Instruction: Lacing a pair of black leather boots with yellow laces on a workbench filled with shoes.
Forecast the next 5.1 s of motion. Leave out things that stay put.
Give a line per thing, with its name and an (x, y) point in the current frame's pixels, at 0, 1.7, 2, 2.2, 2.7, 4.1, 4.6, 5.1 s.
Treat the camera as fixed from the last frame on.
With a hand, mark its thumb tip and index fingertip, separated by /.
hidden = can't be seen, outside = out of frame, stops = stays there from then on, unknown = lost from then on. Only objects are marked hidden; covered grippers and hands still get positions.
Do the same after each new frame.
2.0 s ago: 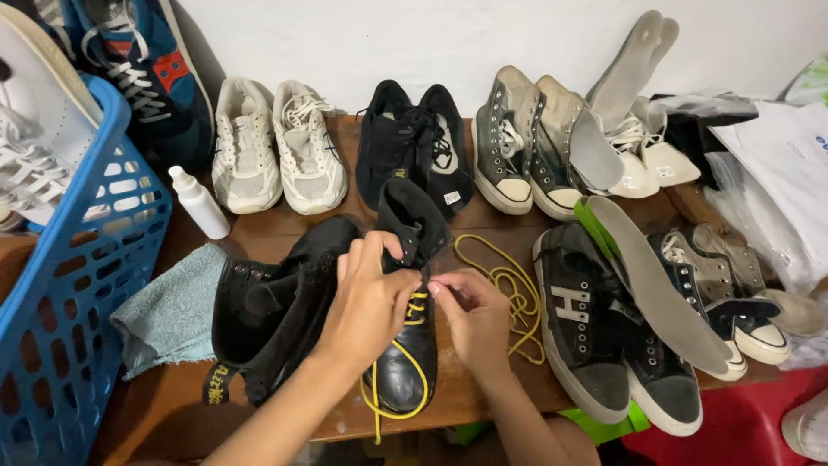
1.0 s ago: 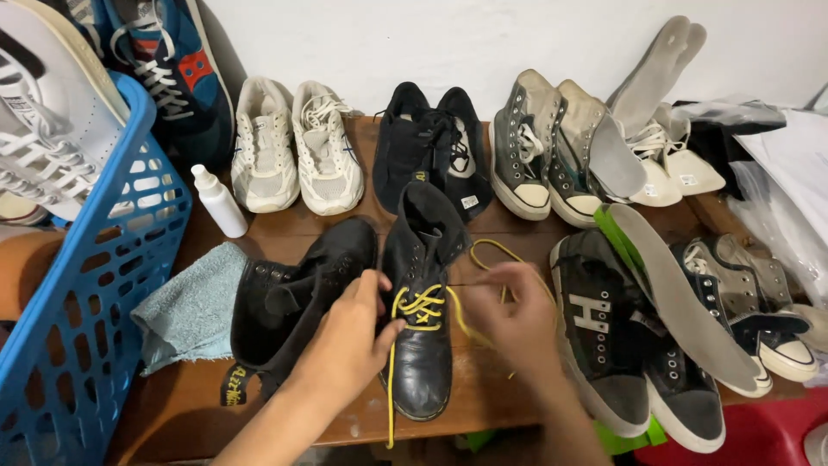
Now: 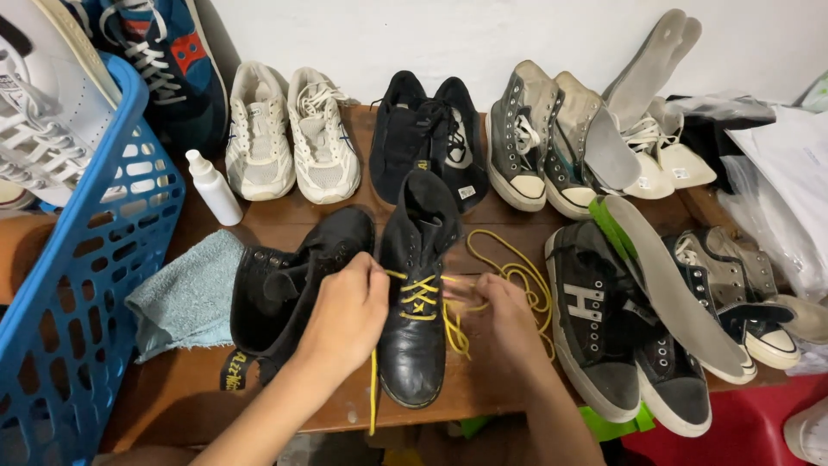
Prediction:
yellow shoelace: (422, 295) hidden (441, 279) (432, 287) (424, 296) (414, 311) (426, 309) (420, 308)
left hand: (379, 271)/(385, 292) (422, 264)/(402, 253) (420, 271)/(400, 257) (412, 266)/(401, 264) (400, 266)/(398, 267) (396, 279)/(403, 279) (421, 333)/(405, 370) (405, 386)/(404, 399)

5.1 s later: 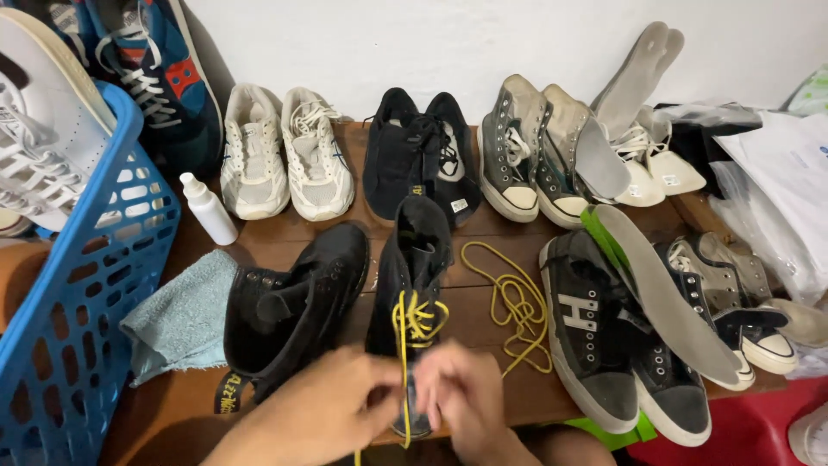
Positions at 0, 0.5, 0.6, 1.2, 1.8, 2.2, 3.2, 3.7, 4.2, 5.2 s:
yellow shoelace: (414, 324) (408, 324) (410, 323) (406, 324) (409, 328) (405, 330) (408, 333) (411, 336) (411, 343) (407, 325)
left hand: (400, 403)/(399, 416) (400, 327)/(386, 363) (392, 323)/(393, 338) (378, 299)/(378, 334) (401, 423)/(386, 430) (368, 398)/(392, 384) (398, 348)/(386, 362) (382, 352)/(397, 344) (343, 385)/(369, 382) (391, 311)/(401, 304)
right hand: (429, 374)/(406, 390) (380, 378)/(377, 401) (379, 382)/(388, 413) (399, 355)/(428, 363) (565, 369)/(591, 403) (546, 312)/(542, 323) (399, 375)/(421, 395) (505, 356)/(479, 341) (686, 303)/(687, 295) (435, 426)/(410, 428)

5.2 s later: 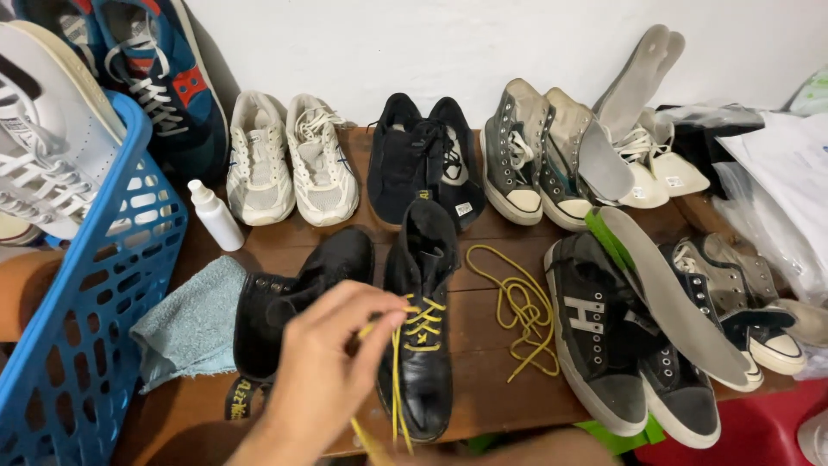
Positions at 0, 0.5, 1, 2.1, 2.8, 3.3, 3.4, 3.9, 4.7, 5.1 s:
black leather boot: (420, 311) (426, 313) (427, 312) (428, 308) (440, 309) (437, 310) (436, 310) (435, 311) (426, 313) (420, 332)
yellow shoelace: (414, 329) (429, 333) (430, 333) (436, 340) (447, 339) (445, 334) (443, 334) (441, 331) (432, 332) (425, 341)
left hand: (398, 314)/(407, 308) (421, 308)/(416, 312) (420, 311)/(415, 319) (432, 302)/(424, 314) (439, 294)/(436, 299) (438, 298)/(443, 302) (435, 298)/(443, 301) (431, 293)/(437, 296) (437, 297)/(437, 296) (411, 316)/(431, 294)
right hand: (444, 429)/(419, 431) (429, 307)/(439, 286) (467, 290)/(449, 291) (462, 276)/(463, 303) (467, 277)/(461, 300) (469, 278)/(477, 311) (469, 278)/(469, 307) (466, 278)/(467, 309) (460, 287)/(457, 277) (466, 288)/(462, 286)

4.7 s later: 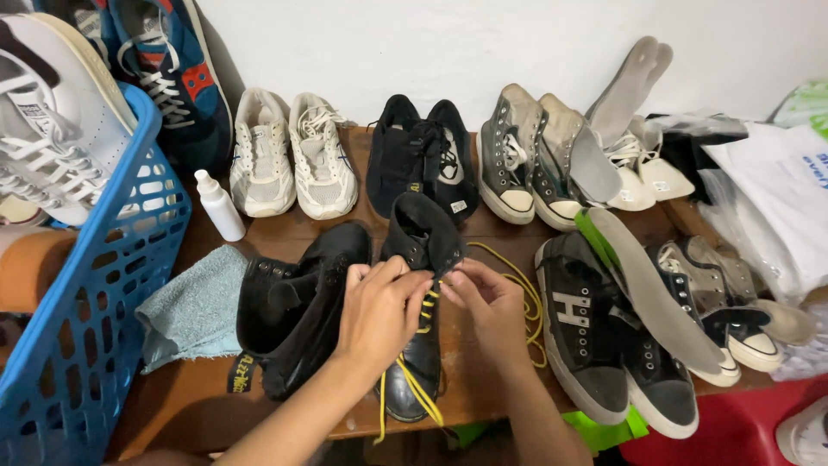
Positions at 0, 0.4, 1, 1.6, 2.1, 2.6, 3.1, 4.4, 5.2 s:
black leather boot: (419, 300) (413, 315) (417, 314) (411, 301) (411, 301) (411, 299) (409, 298) (412, 298) (400, 290)
yellow shoelace: (424, 317) (417, 336) (421, 322) (410, 302) stops
left hand: (430, 284)/(430, 284) (405, 301)/(424, 280) (371, 303)/(431, 246) (385, 302)/(380, 298) (394, 285)/(390, 285) (409, 267)/(389, 231) (398, 258)/(413, 230) (407, 289)/(399, 264) (401, 283)/(402, 230)
right hand: (452, 278)/(449, 268) (458, 278)/(454, 277) (473, 282)/(464, 285) (478, 268)/(475, 265) (445, 284)/(444, 278) (432, 281)/(457, 253) (448, 249)/(437, 215) (418, 287)/(427, 256) (430, 265)/(433, 200)

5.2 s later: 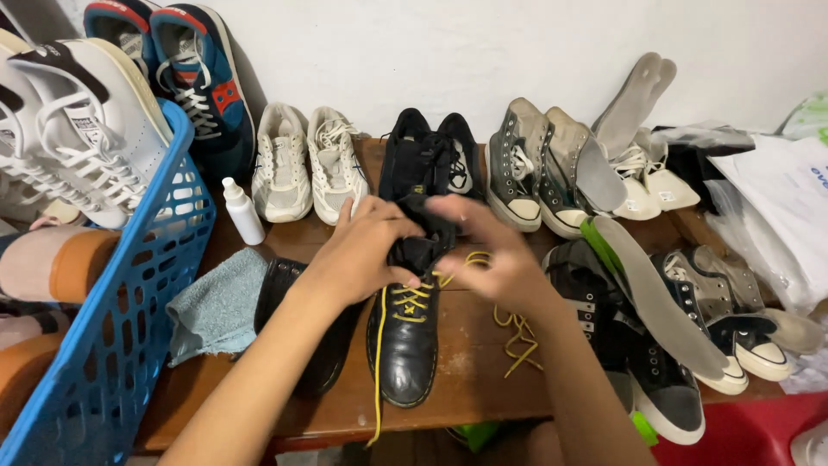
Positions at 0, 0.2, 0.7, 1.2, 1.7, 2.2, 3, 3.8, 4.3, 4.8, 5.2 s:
yellow shoelace: (411, 302) (411, 302) (416, 292) (434, 281) (413, 282) (421, 287) (392, 283) (393, 272) (404, 283) (406, 288) (401, 288)
left hand: (411, 288)/(412, 238) (406, 281)/(395, 201) (398, 289)/(387, 299) (416, 275)/(394, 265) (431, 293)/(422, 275) (427, 301)/(427, 298) (402, 282)/(398, 258) (391, 279)/(397, 282) (389, 312)/(387, 286) (431, 405)/(403, 405) (395, 302)/(392, 324)
right hand: (438, 270)/(441, 211) (472, 261)/(448, 293) (502, 262)/(503, 267) (669, 247)/(678, 222) (440, 301)/(441, 305) (419, 320)/(419, 302) (428, 269)/(421, 270) (428, 290)/(430, 263) (376, 380)/(376, 384) (404, 317)/(397, 333) (381, 376)/(385, 400)

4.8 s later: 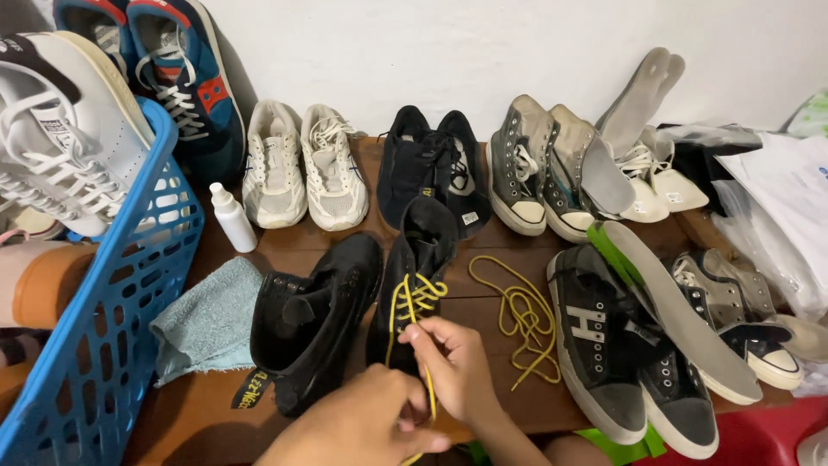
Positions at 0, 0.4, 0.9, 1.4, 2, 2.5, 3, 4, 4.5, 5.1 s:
yellow shoelace: (417, 308) (414, 311) (412, 311) (411, 313) (410, 316) (419, 314) (426, 309) (417, 305) (420, 313) (433, 304)
left hand: (441, 430)/(411, 429) (400, 316)/(397, 339) (383, 357)/(397, 303) (383, 346)/(386, 348) (378, 359)/(384, 348) (357, 364)/(374, 345) (480, 392)/(496, 356) (433, 327)/(444, 327) (421, 294)/(424, 286) (433, 264)/(427, 264)
right hand: (410, 331)/(402, 348) (387, 399)/(392, 425) (399, 368)/(418, 376) (398, 365)/(407, 376) (394, 363)/(404, 384) (485, 363)/(485, 368) (665, 413)/(656, 446) (421, 358)/(447, 359) (453, 295)/(458, 273) (456, 266)/(448, 261)

